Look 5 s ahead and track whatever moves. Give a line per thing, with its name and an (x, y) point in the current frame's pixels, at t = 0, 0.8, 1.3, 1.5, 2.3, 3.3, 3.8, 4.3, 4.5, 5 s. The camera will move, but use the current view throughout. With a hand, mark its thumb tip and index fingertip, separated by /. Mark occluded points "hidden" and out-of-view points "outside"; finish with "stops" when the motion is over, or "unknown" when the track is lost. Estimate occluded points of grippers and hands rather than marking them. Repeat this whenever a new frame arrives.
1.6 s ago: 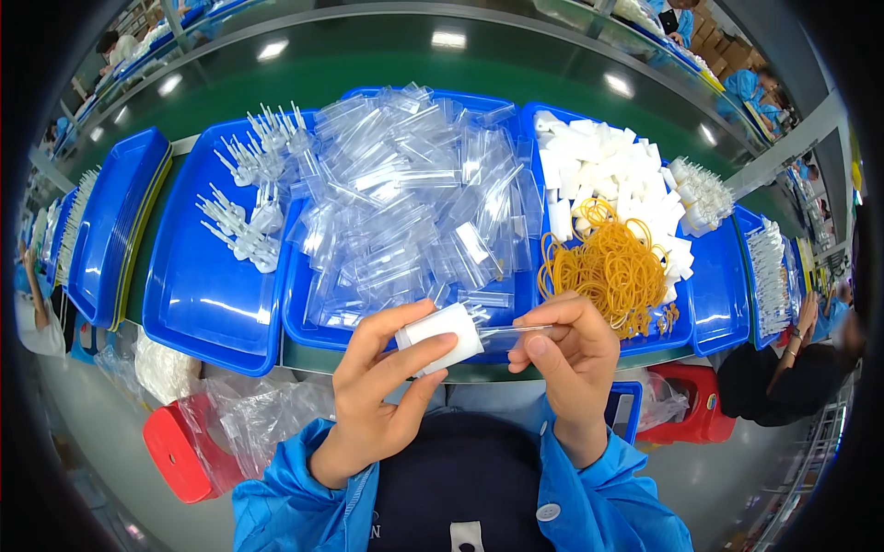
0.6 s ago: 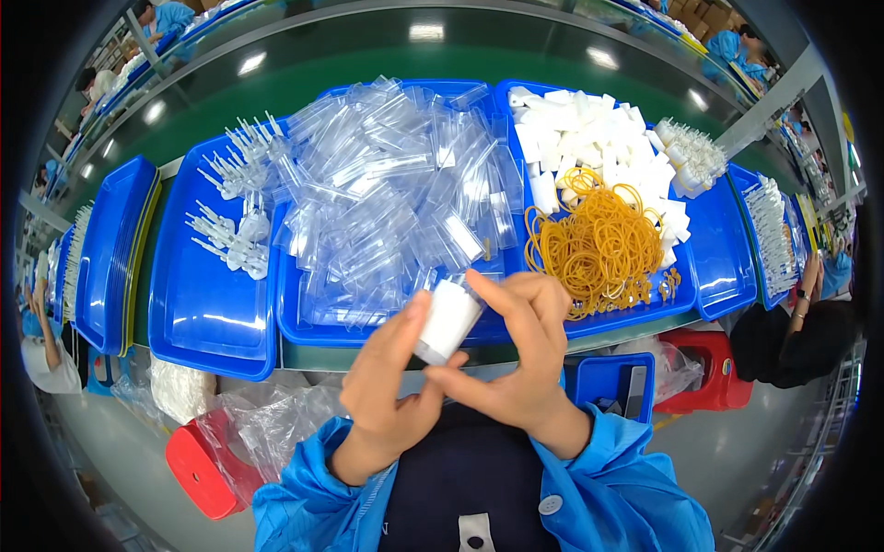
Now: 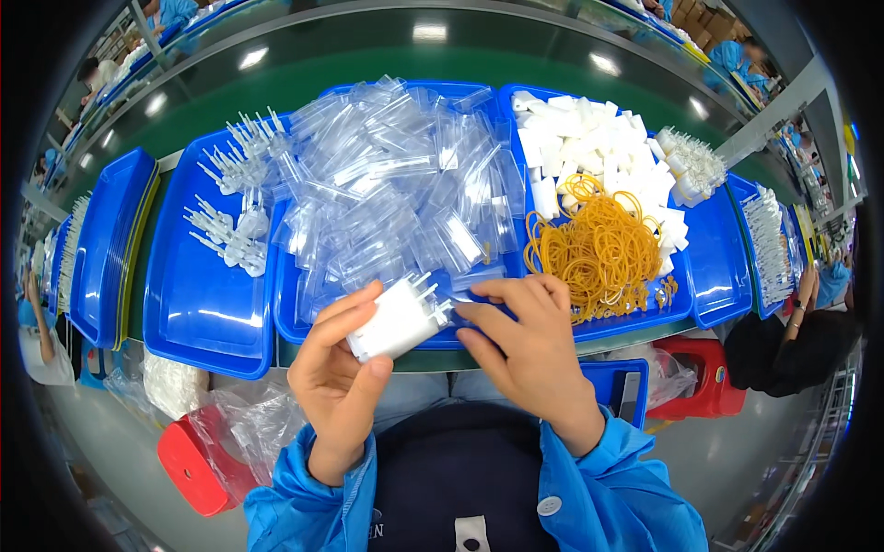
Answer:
white pronged assembly with sleeves: (399, 319) (425, 333) (439, 341) (439, 341) (444, 339) (439, 333) (446, 331) (459, 341) (471, 327) (493, 319)
clear plastic sleeve: (470, 306) (524, 307) (516, 317) (503, 325) (507, 330) (503, 327) (501, 318) (497, 323) (509, 294) (506, 303)
left hand: (390, 359)/(366, 304) (424, 369)/(409, 322) (437, 377)/(425, 329) (436, 377)/(426, 328) (443, 372)/(436, 326) (441, 366)/(440, 327) (450, 365)/(458, 335) (454, 375)/(450, 324) (463, 360)/(447, 308) (491, 355)/(471, 299)
right hand: (465, 338)/(471, 315) (565, 281)/(539, 277) (557, 293)/(541, 291) (545, 300)/(532, 296) (542, 309)/(532, 307) (538, 316)/(529, 310) (536, 299)/(525, 297) (513, 306)/(515, 280) (455, 351)/(538, 242) (471, 352)/(527, 273)

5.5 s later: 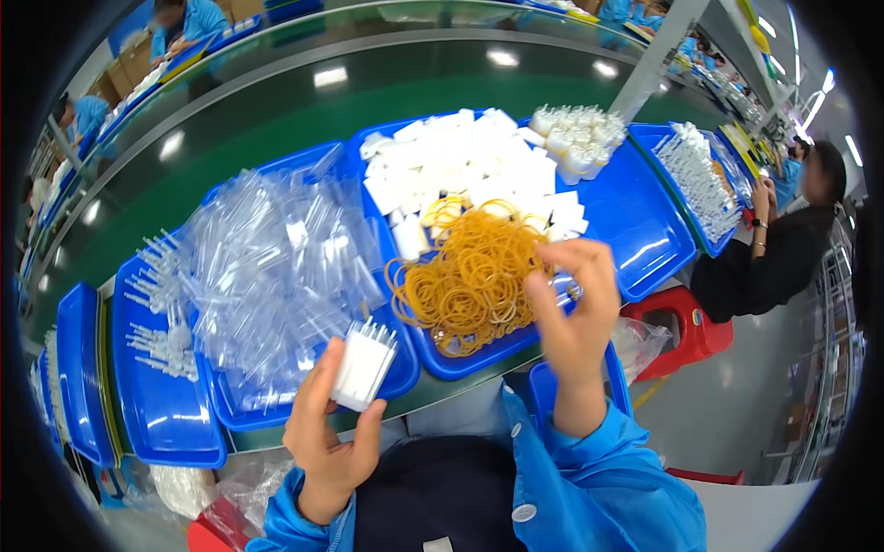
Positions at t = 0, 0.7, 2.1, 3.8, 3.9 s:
white pronged assembly with sleeves: (363, 367) (377, 366) (379, 445) (604, 163) (601, 159)
yellow rubber band: (532, 248) (521, 210) (451, 406) hidden hidden
left hand: (377, 400)/(331, 352) (385, 401)/(347, 352) (352, 471)/(353, 414) (398, 403)/(402, 376) (397, 404)/(402, 376)
right hand: (524, 291)/(534, 258) (538, 210)/(538, 206) (453, 445)/(404, 387) (603, 166)/(607, 160) (601, 165)/(603, 158)

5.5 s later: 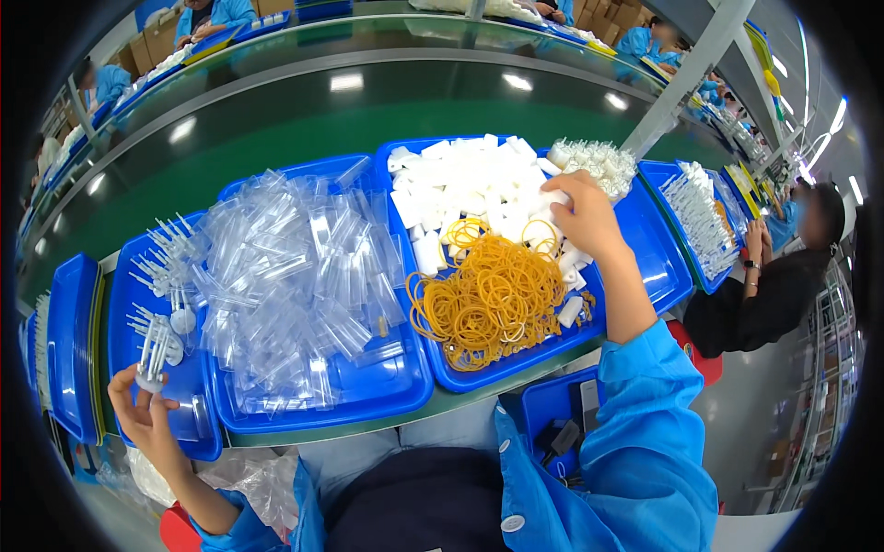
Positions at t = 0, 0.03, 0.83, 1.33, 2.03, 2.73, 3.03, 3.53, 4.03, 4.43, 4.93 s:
white plastic base with prongs: (152, 362) (149, 361) (337, 396) (343, 403) (375, 417) (398, 400) (382, 396) (373, 402) (378, 403) (390, 410) (391, 407)
white foam sleeve: (558, 199) (559, 198) (451, 329) (449, 355) (404, 416) (410, 413) (406, 407) (403, 407) (407, 408) hidden hidden
white foam sleeve: hidden hidden hidden hidden hidden (589, 254) (591, 253) (462, 365) (447, 372) (418, 405) (405, 409)
left hand: (159, 392)/(133, 368) (156, 394)/(131, 369) (358, 424)/(315, 373) (366, 432)/(323, 377) (398, 441)/(366, 382) (390, 436)/(364, 385) (389, 432)/(357, 374) (385, 430)/(354, 379) (385, 429)/(358, 378) (403, 430)/(383, 379) (381, 433)/(361, 386)
right hand: (562, 204)/(550, 186) (562, 205)/(553, 191) (476, 341)/(474, 322) (471, 365)/(469, 345) (422, 422)/(415, 401) (598, 258)/(597, 241) (598, 262)/(601, 248) (482, 369)/(478, 352) (469, 377)/(457, 354) (433, 417)/(424, 401) (592, 265)/(590, 250)

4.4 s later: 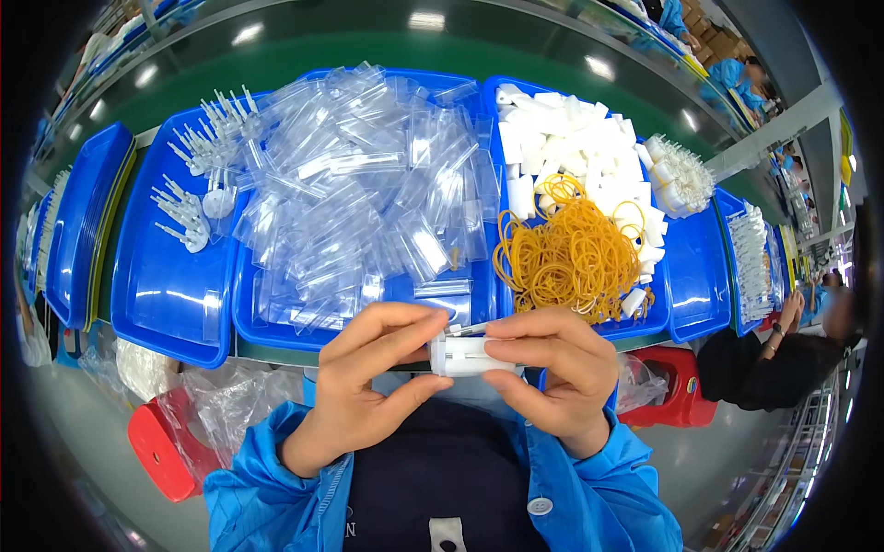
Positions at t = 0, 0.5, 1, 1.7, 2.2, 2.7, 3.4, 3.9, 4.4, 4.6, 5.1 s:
white plastic base with prongs: (456, 353) (448, 351) (448, 341) (444, 340) (459, 344) (460, 354) (466, 356) (475, 356) (461, 352) (459, 345) (459, 343)
white foam sleeve: hidden (647, 251) (617, 283) (518, 326) (498, 336) (480, 355) (483, 356) hidden hidden hidden hidden
white foam sleeve: hidden hidden hidden hidden hidden hidden (649, 236) (586, 283) (524, 300) (558, 305) (519, 324)
left hand: (448, 379)/(448, 316) (426, 377)/(421, 319) (433, 379)/(423, 312) (428, 371)/(419, 308) (440, 375)/(437, 314) (451, 377)/(449, 317) (419, 353)/(444, 320) (417, 352)/(442, 336) (448, 380)/(441, 330) stops
right hand: (490, 371)/(492, 351) (658, 262)/(661, 247) (631, 289)/(635, 271) (550, 328)/(544, 311) (529, 339)/(521, 318) (490, 369)/(492, 354) (648, 242)/(658, 231) (588, 299)/(599, 277) (542, 312)/(555, 286) (585, 302)/(595, 288) (534, 333)/(543, 307)

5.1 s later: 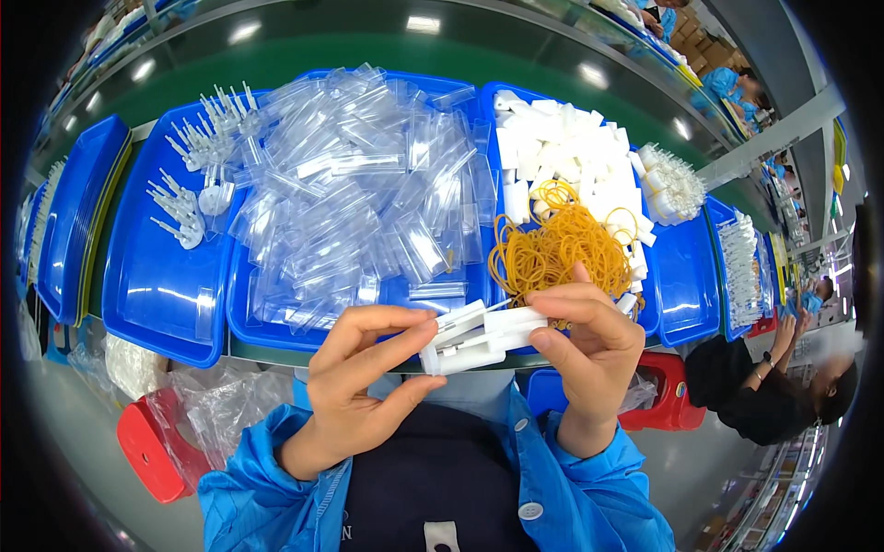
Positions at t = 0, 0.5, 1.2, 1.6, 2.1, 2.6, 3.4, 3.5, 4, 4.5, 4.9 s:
white plastic base with prongs: (456, 345) (459, 358) (447, 344) (455, 340) (451, 341) (450, 349) (441, 346) (441, 346) (403, 342) (387, 330) (398, 337)
white foam sleeve: (515, 327) (480, 355) (455, 348) hidden hidden hidden hidden hidden hidden hidden hidden
white foam sleeve: hidden hidden (642, 230) (644, 269) (514, 332) (477, 353) (457, 348) (455, 351) (409, 343) hidden hidden
clear plastic sleeve: hidden hidden hidden hidden hidden hidden hidden hidden hidden (513, 269) (486, 324)
left hand: (442, 380)/(435, 327) (451, 390)/(447, 334) (431, 376)/(421, 319) (432, 378)/(425, 328) (434, 381)/(430, 336) (441, 384)/(443, 340) (429, 384)/(429, 344) (428, 383)/(425, 341) (400, 379)/(384, 317) (391, 370)/(373, 306) (401, 369)/(390, 317)
right hand: (529, 336)/(538, 311) (485, 367)/(493, 346) (648, 244)/(653, 232) (649, 287)/(653, 277) (530, 338)/(529, 315) (489, 349)/(486, 329) (470, 369)/(464, 347) (465, 367)/(462, 342) (484, 256)/(490, 207) (541, 273)/(540, 251) (523, 322)/(521, 296)

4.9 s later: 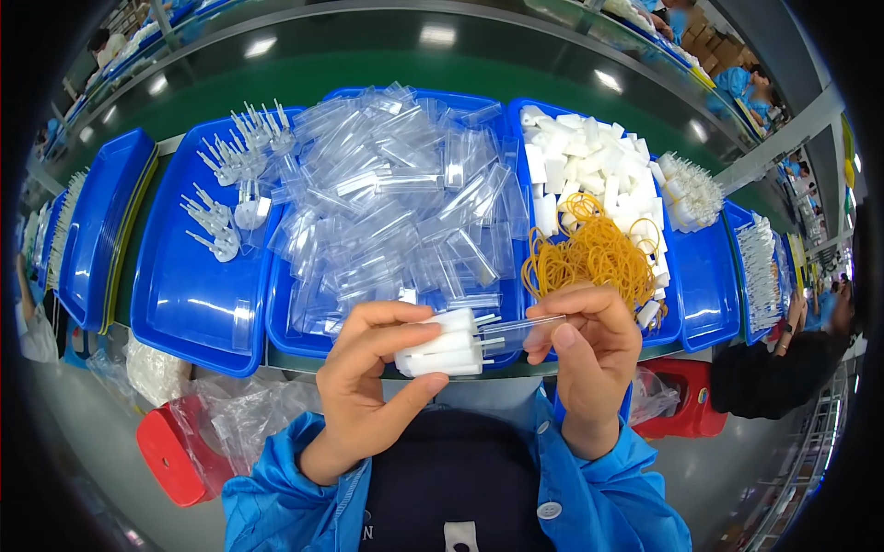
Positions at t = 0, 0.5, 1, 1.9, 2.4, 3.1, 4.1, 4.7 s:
white plastic base with prongs: (439, 346) (432, 348) (429, 344) (459, 345) (399, 322) (426, 342) (430, 339) (447, 333)
clear plastic sleeve: (522, 333) (504, 346) (493, 347) (471, 331) hidden hidden hidden hidden
clear plastic sleeve: hidden hidden hidden hidden (475, 259) (500, 325) (503, 333) (487, 297)
left hand: (441, 377)/(432, 327) (440, 376)/(428, 332) (440, 373)/(435, 340) (457, 376)/(443, 329) (398, 368)/(367, 301) (417, 376)/(404, 327) (423, 376)/(431, 341) (450, 363)/(426, 313)
right hand: (557, 330)/(555, 305) (544, 348)/(546, 322) (529, 349)/(534, 322) (438, 376)/(488, 307) (486, 280)/(488, 245) (537, 308)/(531, 290) (525, 330)/(525, 313) (431, 365)/(510, 275)

